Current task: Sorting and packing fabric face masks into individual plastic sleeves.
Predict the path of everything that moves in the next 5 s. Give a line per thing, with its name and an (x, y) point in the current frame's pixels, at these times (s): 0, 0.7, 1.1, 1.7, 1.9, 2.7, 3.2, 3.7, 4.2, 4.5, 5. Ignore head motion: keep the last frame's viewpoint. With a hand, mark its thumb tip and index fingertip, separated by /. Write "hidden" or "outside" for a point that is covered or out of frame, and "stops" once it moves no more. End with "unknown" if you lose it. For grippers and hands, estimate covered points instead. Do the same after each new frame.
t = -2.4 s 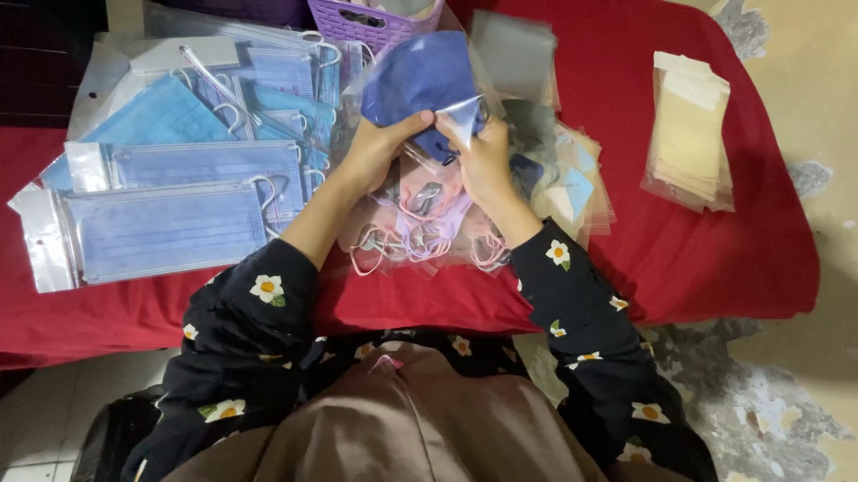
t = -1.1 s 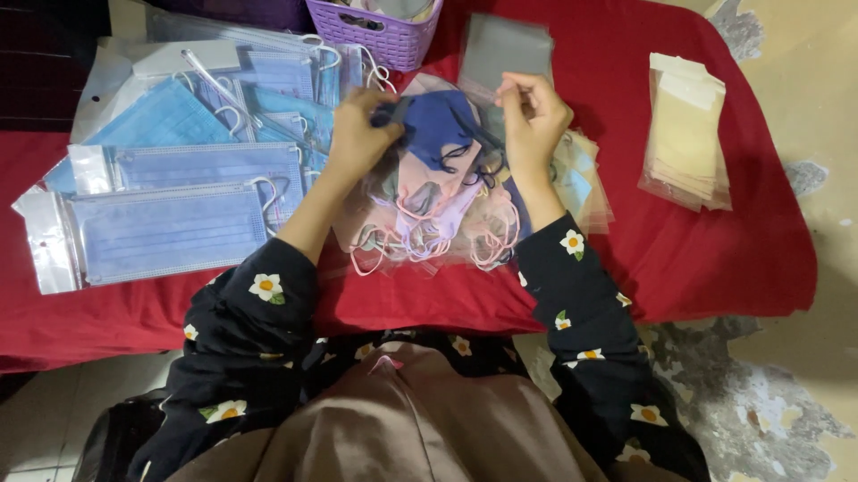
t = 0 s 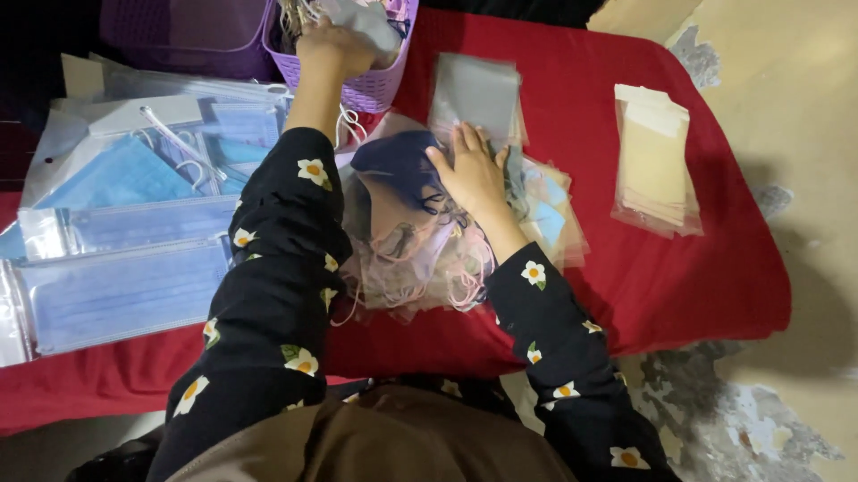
gray fabric mask: (365, 24) (367, 36) (364, 36) (371, 44) (369, 39) (366, 21) (366, 10) (392, 149) (403, 235) (395, 227) (360, 254)
clear plastic sleeve: (477, 94) (477, 94) (477, 94) (477, 94) (477, 94) (477, 94) (477, 94) (478, 99) (462, 84) (431, 116) (431, 101)
left hand: (388, 51)/(348, 26) (334, 21)/(323, 26) (333, 16)/(312, 31) (355, 67)/(345, 34) (351, 54)/(340, 44) (343, 35)/(335, 34) (342, 4)/(339, 16) (379, 149)/(372, 140) (421, 214)/(418, 203) (412, 163)/(393, 178) (400, 163)/(378, 165)
right hand: (430, 146)/(455, 124) (433, 145)/(462, 115) (434, 149)/(461, 117) (432, 152)/(460, 121) (432, 150)/(460, 122) (433, 149)/(460, 120) (433, 147)/(460, 118) (441, 139)/(465, 116) (467, 124)/(484, 99) (456, 139)/(462, 120) (464, 141)/(467, 133)

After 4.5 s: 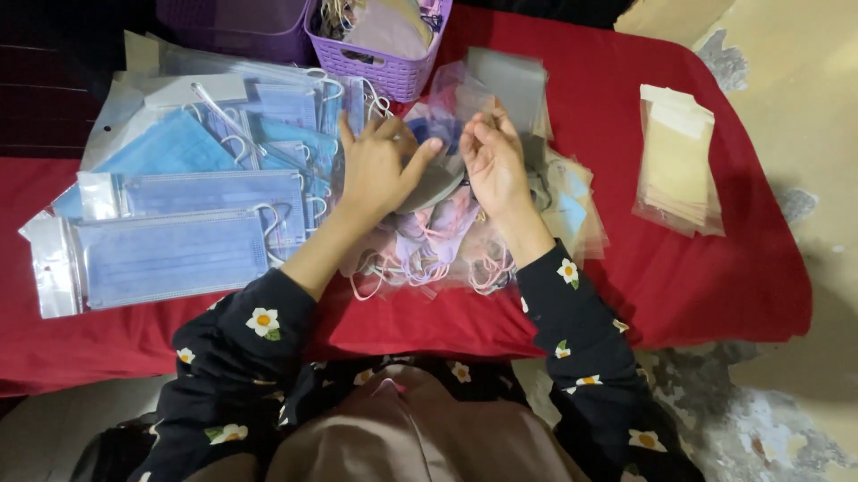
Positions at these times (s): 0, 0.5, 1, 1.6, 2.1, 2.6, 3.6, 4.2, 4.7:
gray fabric mask: (434, 181) (399, 207) (394, 179) (394, 179) (394, 179) (394, 179) (466, 139) (433, 152) (419, 133)
clear plastic sleeve: (459, 102) (460, 87) (466, 83) (440, 89) (423, 100) (385, 110) (374, 109) (407, 111) (410, 121)
left hand: (439, 145)/(419, 160) (427, 145)/(405, 147) (426, 124)/(436, 122) (428, 133)/(414, 104) (434, 132)/(411, 87) (371, 100)/(371, 93) (356, 88)/(350, 81) (391, 105)/(387, 85) (375, 95)/(352, 65)
right hand: (481, 126)/(488, 107) (489, 128)/(492, 120) (459, 135)/(466, 117) (455, 130)/(457, 109) (441, 148)/(424, 132) (399, 165)/(432, 175) (491, 109)/(503, 101) (457, 124)/(476, 105) (437, 140)/(438, 125)

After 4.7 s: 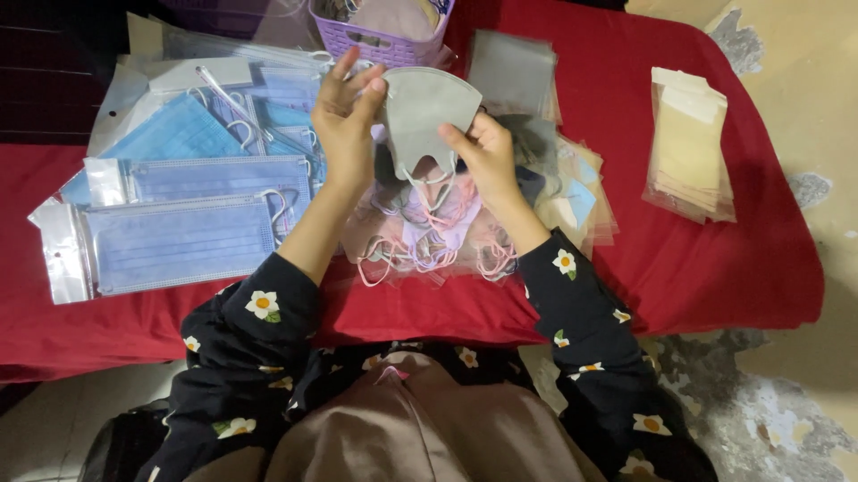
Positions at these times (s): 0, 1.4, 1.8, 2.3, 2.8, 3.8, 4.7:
gray fabric mask: (429, 116) (424, 128) (420, 116) (428, 107) (420, 100) (436, 109) (448, 93)
clear plastic sleeve: (416, 107) (427, 104) (424, 99) (429, 96) (424, 95) (436, 96) (450, 82)
left hand: (379, 81)/(356, 50) (425, 114)/(411, 70) (414, 105)/(397, 62) (434, 114)/(415, 91) (411, 92)/(403, 88) (398, 86)/(416, 103) (437, 140)/(436, 145)
right hand: (442, 127)/(444, 111) (450, 123)/(441, 125) (443, 127)/(438, 114) (452, 120)/(452, 111) (454, 117)/(456, 99) (448, 125)/(453, 107) (466, 118)/(469, 110)

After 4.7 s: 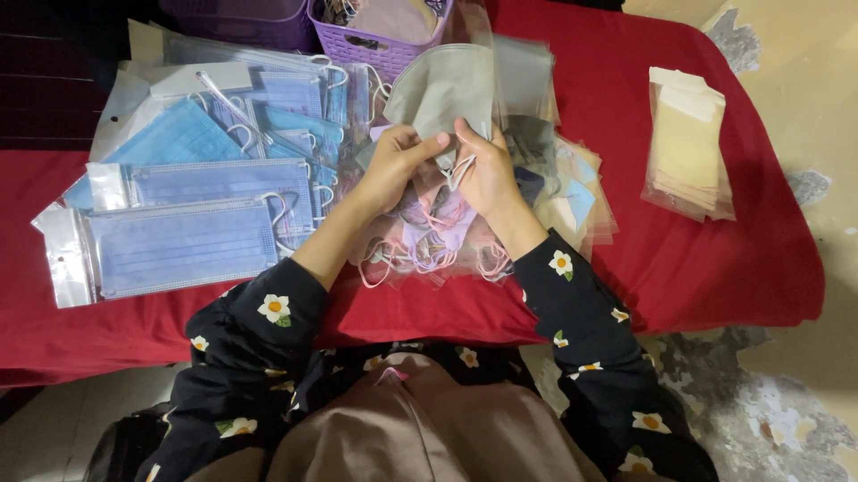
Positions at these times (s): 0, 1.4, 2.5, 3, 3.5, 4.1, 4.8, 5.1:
gray fabric mask: (444, 94) (439, 104) (445, 99) (410, 88) (436, 153) (446, 137) stops
pale pink fabric mask: (390, 17) (390, 17) (390, 17) (390, 17) (390, 17) (403, 9) outside outside
clear plastic sleeve: (448, 83) (441, 93) (447, 93) (413, 85) (436, 149) (441, 138) stops
clear plastic sleeve: (520, 75) (520, 75) (520, 75) (520, 75) (520, 75) (520, 75) (518, 60) (522, 42)
left hand: (435, 141)/(434, 146) (450, 125)/(439, 109) (444, 129)/(437, 120) (380, 96)/(345, 61) (414, 140)/(423, 124) (398, 0)/(371, 23) outside outside
right hand: (463, 119)/(467, 111) (478, 100)/(448, 99) (454, 123)/(464, 111) (483, 101)/(479, 83) (501, 100)/(504, 81) (489, 110)/(500, 101) (491, 109)/(511, 90) (493, 107)/(516, 84)

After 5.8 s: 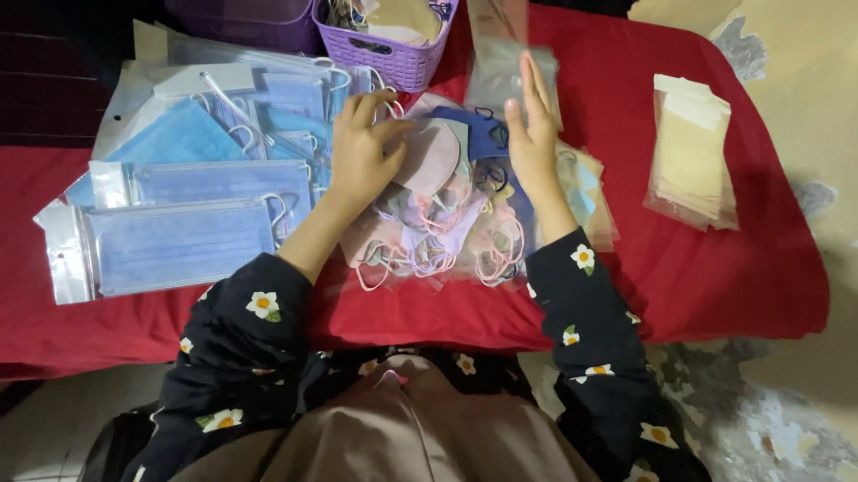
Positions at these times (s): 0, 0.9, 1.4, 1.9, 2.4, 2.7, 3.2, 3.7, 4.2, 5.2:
pale pink fabric mask: (428, 154) (408, 170) (417, 156) (436, 126) (478, 104) (456, 127) (440, 144) (431, 147) (433, 155) (415, 126)
clear plastic sleeve: (500, 47) (426, 57) (352, 103) (360, 119) (338, 107) (351, 112) (394, 125) (419, 117) (426, 123) (410, 113)
left hand: (398, 140)/(412, 125) (382, 102)/(386, 106) (355, 88)/(326, 86) (354, 92)/(319, 65) (349, 86)/(318, 60) (360, 91)/(336, 62) (379, 100)/(361, 71) (387, 105)/(369, 67) (417, 136)/(396, 74) (400, 112)/(365, 50)
right hand: (509, 98)/(525, 57) (459, 129)/(429, 97) (429, 173)/(463, 184) (475, 132)/(481, 135) (504, 105)/(529, 83) (479, 116)/(511, 78) (459, 125)/(484, 92) (448, 132)/(472, 93) (445, 134)/(491, 85) (440, 139)/(437, 144)

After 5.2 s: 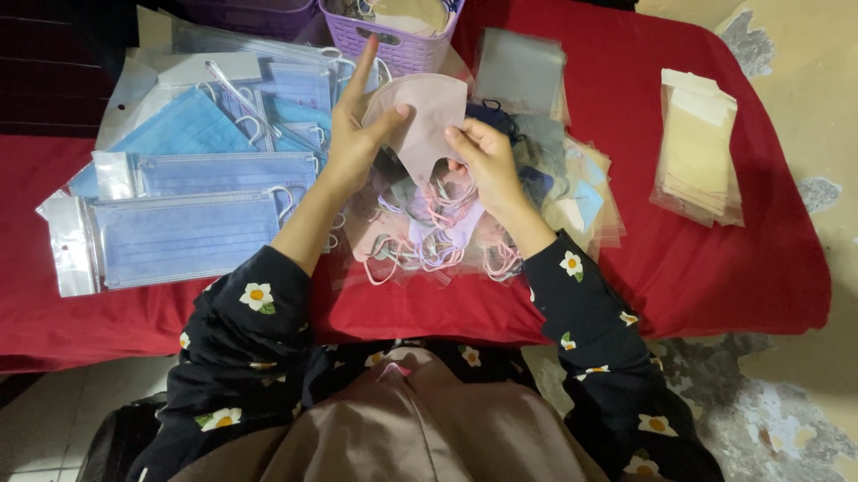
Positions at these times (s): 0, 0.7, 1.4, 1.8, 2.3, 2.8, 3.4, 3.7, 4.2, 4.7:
pale pink fabric mask: (422, 118) (423, 103) (430, 104) (433, 96) (440, 95) (435, 106) (442, 104) (450, 99) (438, 105) (443, 96)
clear plastic sleeve: (420, 104) (423, 99) (429, 100) (433, 89) (441, 90) (435, 96) (444, 92) (456, 87) (440, 96) (448, 90)
left hand: (407, 103)/(372, 39) (402, 101)/(359, 36) (421, 118)/(396, 54) (422, 130)/(413, 107) (420, 143)/(419, 131) (425, 120)/(390, 50) (435, 131)/(406, 59) (443, 148)/(440, 159) (438, 116)/(430, 103) (441, 152)/(437, 160)
right hand: (446, 131)/(443, 137) (451, 130)/(448, 124) (456, 125)/(449, 119) (460, 113)/(453, 110) (467, 117)/(467, 105) (455, 127)/(453, 106) (460, 122)/(462, 107) (474, 113)/(476, 108) (452, 125)/(460, 116) (465, 128)/(469, 131)

